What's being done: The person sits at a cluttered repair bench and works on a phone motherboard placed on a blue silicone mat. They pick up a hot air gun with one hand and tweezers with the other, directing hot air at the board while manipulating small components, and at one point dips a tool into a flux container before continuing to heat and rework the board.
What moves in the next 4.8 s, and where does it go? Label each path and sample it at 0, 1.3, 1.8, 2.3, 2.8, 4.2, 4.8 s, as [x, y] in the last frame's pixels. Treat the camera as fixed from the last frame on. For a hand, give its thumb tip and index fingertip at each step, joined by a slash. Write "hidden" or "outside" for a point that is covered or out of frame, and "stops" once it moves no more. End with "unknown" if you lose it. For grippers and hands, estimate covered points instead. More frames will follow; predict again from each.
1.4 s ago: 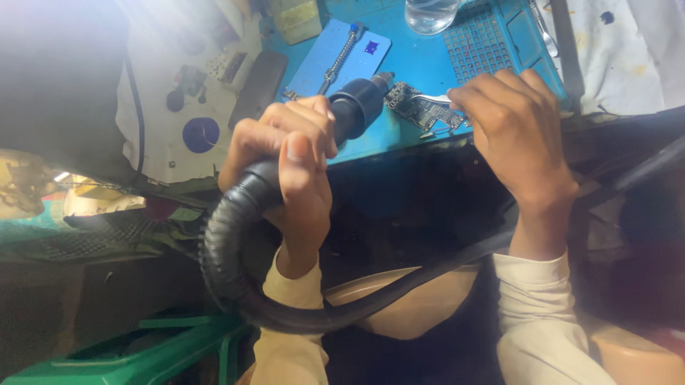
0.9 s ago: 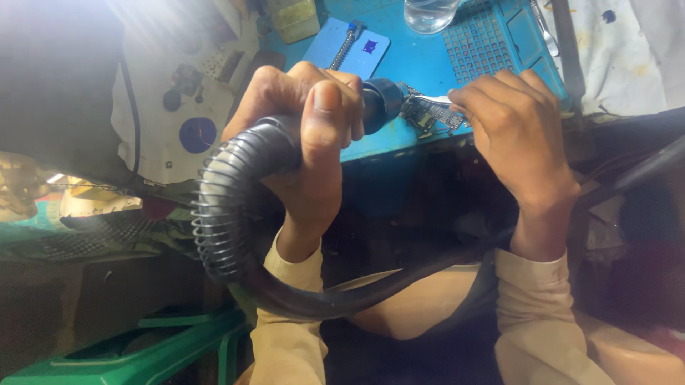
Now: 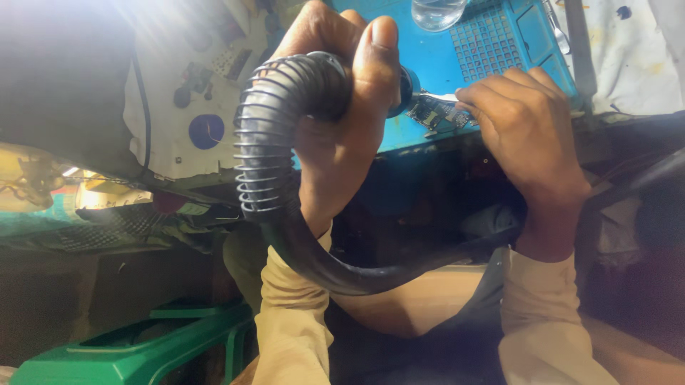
black hot air gun: [362, 90] [337, 156] [334, 162] [337, 167] [339, 165] [342, 184] [342, 179]
curved metal tweezers: [455, 98] [457, 100] [460, 100] [462, 100] [469, 93] [472, 114] [475, 114]
left hand: [388, 30]/[366, 86] [288, 182]/[292, 191] [292, 192]/[295, 198] [302, 195]/[303, 199] [306, 192]/[306, 198] [306, 230]/[312, 223] [306, 222]/[313, 218]
right hand: [465, 108]/[467, 103] [472, 104]/[465, 97] [474, 108]/[467, 99] [479, 103]/[470, 97] [477, 98]/[478, 96] [480, 123]/[483, 116] [485, 124]/[486, 118]

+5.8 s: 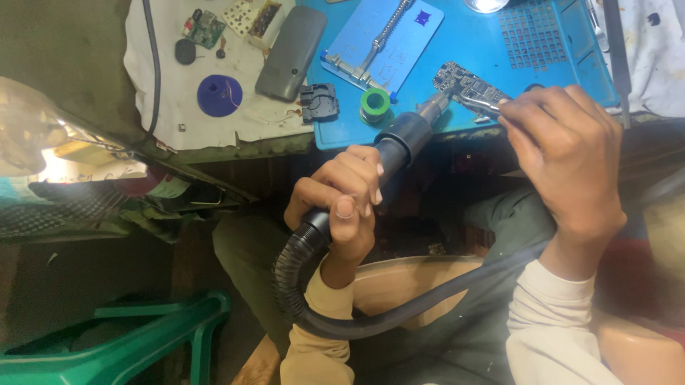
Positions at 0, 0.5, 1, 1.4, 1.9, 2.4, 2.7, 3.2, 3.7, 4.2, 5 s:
left hand: [347, 202]/[343, 203] [344, 204]/[342, 203] [347, 201]/[344, 203] [350, 199]/[345, 200] [350, 195]/[345, 196] [357, 205]/[351, 204] [357, 210]/[351, 207] [354, 203]/[348, 199] [353, 196]/[347, 198] [355, 196]/[348, 198] [362, 191]/[353, 194]

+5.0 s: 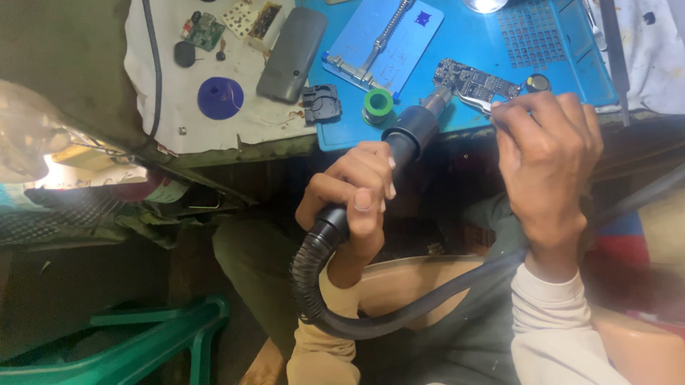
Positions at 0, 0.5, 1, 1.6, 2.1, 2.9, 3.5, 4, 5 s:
black hot air gun: [392, 154] [391, 154] [394, 151] [404, 153] [397, 148] [388, 149] [387, 148] [387, 162] [406, 158]
curved metal tweezers: [490, 109] [493, 111] [485, 108] [486, 111] [571, 89] [510, 96] [545, 94] [546, 48] [539, 92]
phone motherboard: [475, 82] [475, 81] [469, 77] [471, 75] [471, 75] [471, 75] [473, 72] [459, 50] [478, 66]
left hand: [366, 192]/[356, 195] [366, 191]/[354, 194] [368, 184]/[358, 192] [391, 188]/[378, 200] [376, 180]/[364, 194] [359, 183]/[350, 188] [373, 181]/[361, 188] [372, 203]/[362, 208] [382, 191]/[371, 196]
right hand: [497, 120]/[498, 119] [498, 122]/[505, 116] [492, 119]/[492, 116] [491, 125]/[489, 120] [562, 117]/[564, 111] [516, 105]/[522, 91] [554, 96]/[553, 90] [554, 60]/[548, 47] [540, 105]/[541, 84]

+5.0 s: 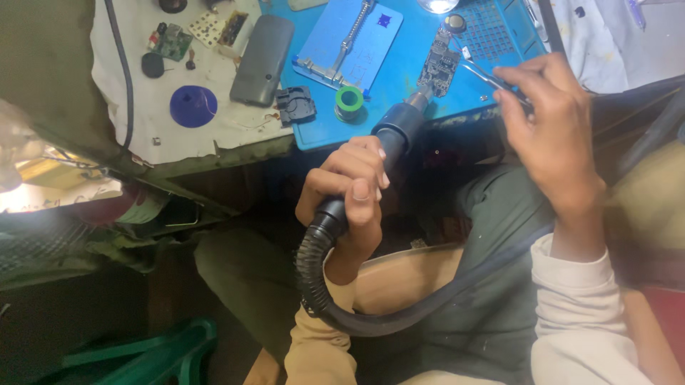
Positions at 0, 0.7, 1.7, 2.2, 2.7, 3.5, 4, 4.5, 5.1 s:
black hot air gun: [383, 150] [392, 149] [394, 145] [395, 144] [395, 143] [392, 141] [386, 144] [383, 146] [361, 147]
curved metal tweezers: [497, 82] [475, 93] [476, 94] [477, 96] [470, 97] [464, 73] [510, 77] [486, 96] [508, 91]
small square black chip: hidden hidden hidden hidden hidden [443, 56] [462, 80] stops
left hand: [363, 183]/[353, 190] [382, 182]/[370, 193] [383, 186]/[370, 191] [383, 177]/[371, 188] [385, 175]/[373, 185] [373, 166]/[366, 179] [365, 167]/[358, 178] [361, 178]/[351, 184] [327, 198]/[321, 199]
right hand: [499, 95]/[498, 75] [489, 111]/[481, 96] [486, 105]/[481, 98] [487, 105]/[481, 99] [480, 116]/[472, 102] [473, 88]/[466, 80] [514, 87]/[515, 68] [494, 104]/[491, 97] [512, 100]/[512, 88]

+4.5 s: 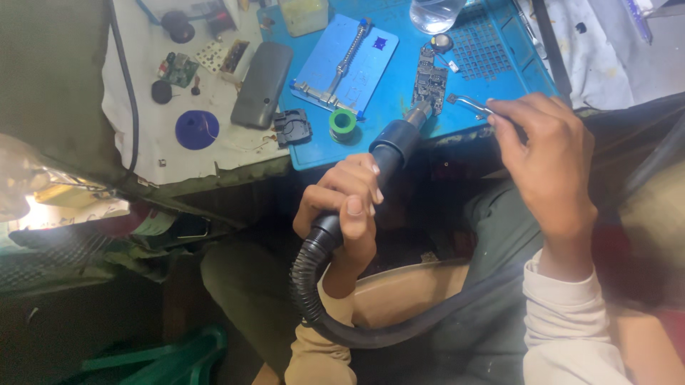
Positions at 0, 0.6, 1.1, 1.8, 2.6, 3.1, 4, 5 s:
black hot air gun: [379, 165] [356, 166] [346, 177] [354, 172] stops
curved metal tweezers: [488, 111] [508, 107] [501, 108] [452, 117] [442, 124] [448, 122] [454, 114] [458, 117]
left hand: [356, 196]/[348, 202] [322, 216]/[318, 216] [287, 258]/[299, 229] [307, 251]/[315, 227] [308, 238]/[313, 228] [315, 236]/[317, 229] [329, 232]/[323, 230] [329, 231]/[323, 231]
right hand: [496, 120]/[493, 112] [513, 116]/[513, 104] [500, 120]/[510, 108] [459, 124]/[454, 109] [451, 137]/[451, 130] [455, 130]/[454, 125] [460, 119]/[462, 109] [463, 113]/[458, 109]

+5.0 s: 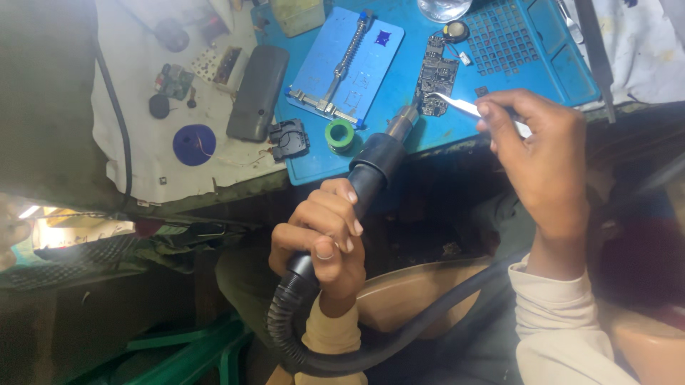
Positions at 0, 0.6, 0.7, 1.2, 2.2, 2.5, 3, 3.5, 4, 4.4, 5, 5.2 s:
curved metal tweezers: [477, 111] [462, 116] [459, 115] [460, 113] [461, 116] [456, 117] [464, 113] [462, 113] [460, 115] [469, 111] [502, 117] [496, 120]
left hand: [329, 249]/[325, 245] [335, 243]/[329, 244] [337, 242]/[329, 243] [329, 240]/[326, 243] [330, 240]/[326, 242] [331, 235]/[327, 242] [326, 236]/[323, 240] [327, 237]/[321, 242] [322, 239]/[318, 241] [323, 238]/[319, 242] [312, 260]/[310, 257] [312, 262]/[313, 258]
right hand: [483, 106]/[478, 101] [463, 118]/[461, 110] [460, 117]/[460, 110] [464, 109]/[464, 112] [460, 122]/[462, 109] [455, 125]/[458, 112] [462, 119]/[464, 109] [463, 118]/[462, 102] [461, 123]/[462, 107] [471, 115]/[474, 104] [504, 120]/[503, 103] [496, 127]/[498, 109]

